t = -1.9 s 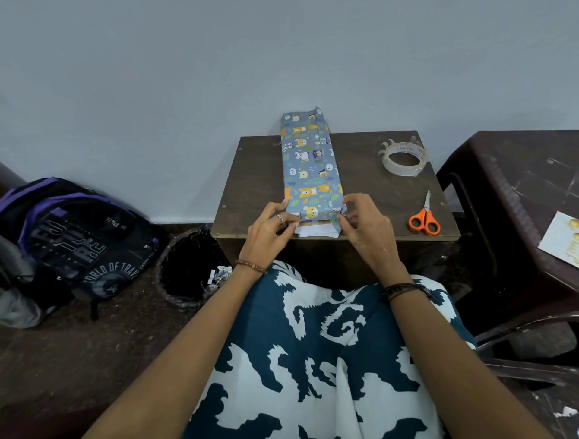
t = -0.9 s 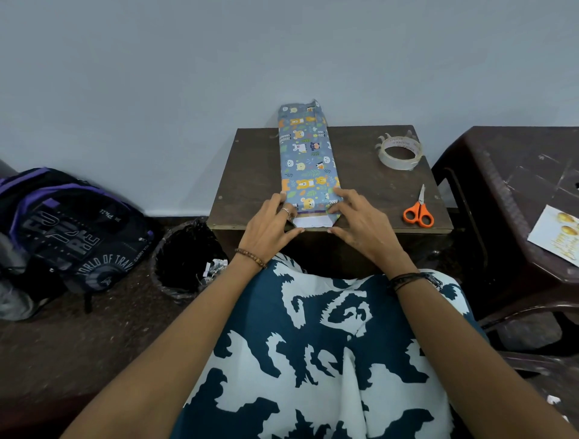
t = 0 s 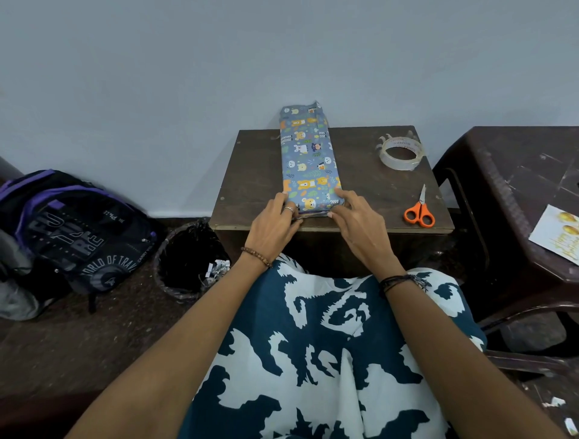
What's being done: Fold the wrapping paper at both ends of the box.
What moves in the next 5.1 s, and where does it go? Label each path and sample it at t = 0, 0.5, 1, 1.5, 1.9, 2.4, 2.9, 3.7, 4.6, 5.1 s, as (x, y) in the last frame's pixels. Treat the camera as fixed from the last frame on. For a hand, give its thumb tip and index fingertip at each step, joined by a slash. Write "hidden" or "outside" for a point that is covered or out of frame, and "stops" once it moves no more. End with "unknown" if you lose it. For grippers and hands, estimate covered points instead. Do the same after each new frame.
left hand: (298, 222)/(290, 215) (296, 217)/(290, 212) (297, 217)/(292, 212) (298, 214)/(292, 210) (298, 217)/(293, 212) (298, 218)/(293, 212) (298, 216)/(293, 210) (335, 223)/(326, 184) (324, 221)/(324, 196) (331, 202)/(331, 177)
right hand: (332, 214)/(335, 215) (334, 216)/(335, 216) (334, 210)/(337, 212) (332, 216)/(333, 207) (341, 216)/(344, 215) (341, 212)/(341, 214) (338, 211)/(345, 212) (340, 208)/(337, 193) (341, 210)/(338, 196) (349, 207)/(345, 190)

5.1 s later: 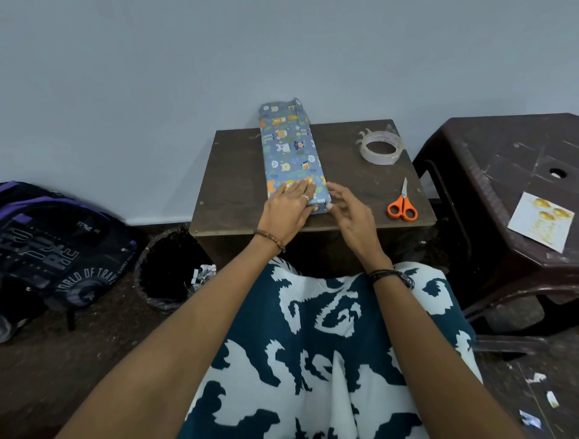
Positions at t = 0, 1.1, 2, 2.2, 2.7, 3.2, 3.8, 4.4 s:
roll of clear tape: (381, 147) (381, 147) (366, 162) (366, 160) (352, 168) stops
left hand: (314, 200)/(313, 175) (315, 210)/(310, 188) (316, 205)/(310, 182) stops
right hand: (332, 205)/(327, 187) (366, 176)/(361, 163) (370, 171)/(368, 170) (369, 173)/(366, 177) (360, 183)/(365, 181) (349, 191)/(356, 193) (352, 197)/(356, 202) (357, 183)/(363, 187)

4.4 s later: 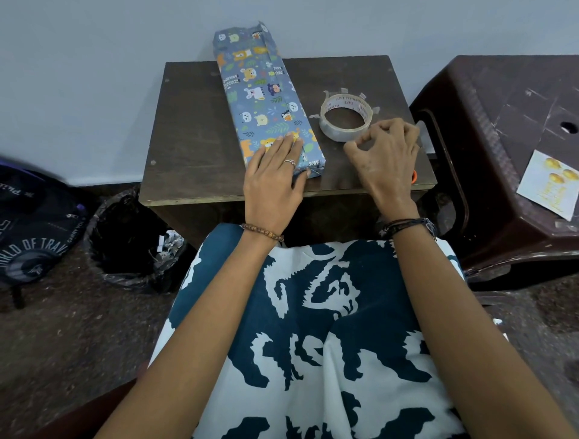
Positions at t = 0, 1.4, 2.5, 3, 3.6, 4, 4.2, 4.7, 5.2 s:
small piece of clear tape: hidden hidden hidden (333, 164) (314, 176) (312, 171) (311, 170) (308, 166) hidden
left hand: (303, 166)/(295, 138) (303, 167)/(295, 139) (300, 166)/(294, 139) (300, 166)/(295, 139) (298, 162)/(295, 137) (299, 161)/(294, 136) (299, 162)/(294, 136) (297, 163)/(294, 136) (286, 171)/(295, 134)
right hand: (352, 141)/(357, 145) (335, 140)/(340, 118) (337, 128)/(339, 123) (333, 169)/(334, 164) (308, 178)/(306, 174) (306, 173)/(305, 173) (305, 173)/(302, 172) (303, 171)/(299, 172) (302, 169)/(308, 168)

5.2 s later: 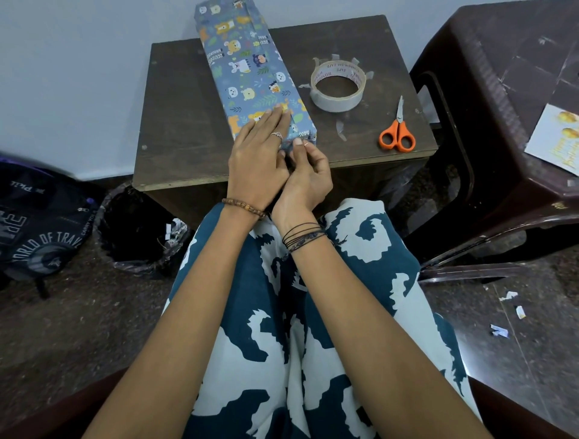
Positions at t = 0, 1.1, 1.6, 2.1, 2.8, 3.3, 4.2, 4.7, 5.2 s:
box wrapped in blue cartoon paper: (252, 72) (252, 71) (251, 72) (252, 72) (232, 78) (215, 78) stops
roll of clear tape: (337, 85) (337, 85) (337, 85) (337, 85) (337, 85) (336, 80) (328, 74) (332, 65) (332, 65)
left hand: (275, 148)/(282, 108) (288, 131)/(285, 107) (289, 131)/(286, 107) (283, 122)/(290, 110) (267, 144)/(267, 121) (268, 135)/(268, 123) (262, 133)/(268, 124) stops
right hand: (292, 145)/(297, 143) (296, 141)/(303, 145) (306, 137)/(310, 135) (315, 140)/(311, 138) (319, 155)/(327, 122) (323, 96)/(321, 77) (330, 93)/(327, 91) (327, 106)/(325, 106) (370, 88)/(364, 84)

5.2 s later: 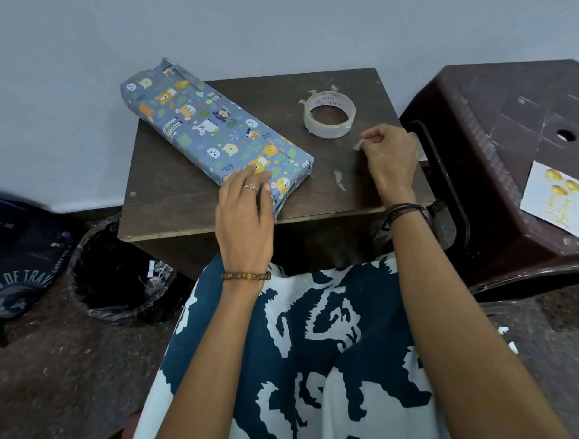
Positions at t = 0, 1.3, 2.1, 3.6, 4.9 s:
box wrapped in blue cartoon paper: (215, 131) (218, 132) (218, 133) (224, 149) (221, 147)
small piece of clear tape: hidden hidden (343, 134) (301, 203) (299, 198)
left hand: (262, 184)/(267, 174) (262, 185)/(267, 175) (263, 186)/(268, 175) (274, 191)/(297, 183) (276, 191)/(297, 177)
right hand: (366, 139)/(359, 135) (354, 131)/(345, 119) (348, 127)/(344, 122) (298, 207)/(328, 185) (302, 209)/(339, 178)

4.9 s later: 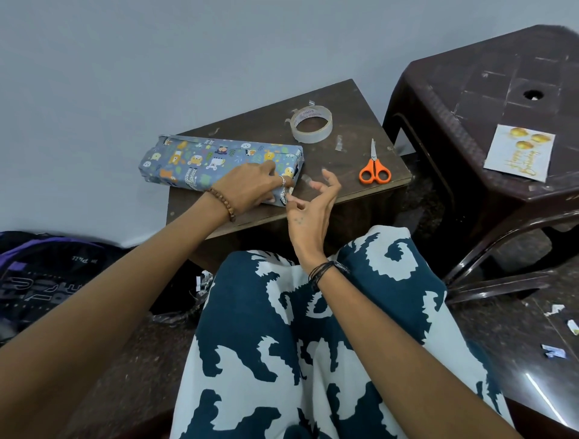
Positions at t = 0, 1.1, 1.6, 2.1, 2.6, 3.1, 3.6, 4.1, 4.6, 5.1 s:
left hand: (270, 193)/(288, 179) (274, 194)/(289, 179) (275, 194)/(289, 179) (273, 194)/(288, 180) (274, 193)/(289, 179) (274, 193)/(287, 178) (276, 186)/(288, 181) (275, 194)/(286, 177) (275, 207)/(257, 154) (246, 174)/(220, 188)
right hand: (293, 203)/(319, 172) (296, 193)/(315, 175) (290, 192)/(314, 176) (289, 194)/(317, 175) (289, 195)/(307, 192) (289, 196)/(285, 194) (278, 223)/(279, 200) (290, 213)/(286, 193) (320, 185)/(307, 169) (273, 162)/(282, 144)

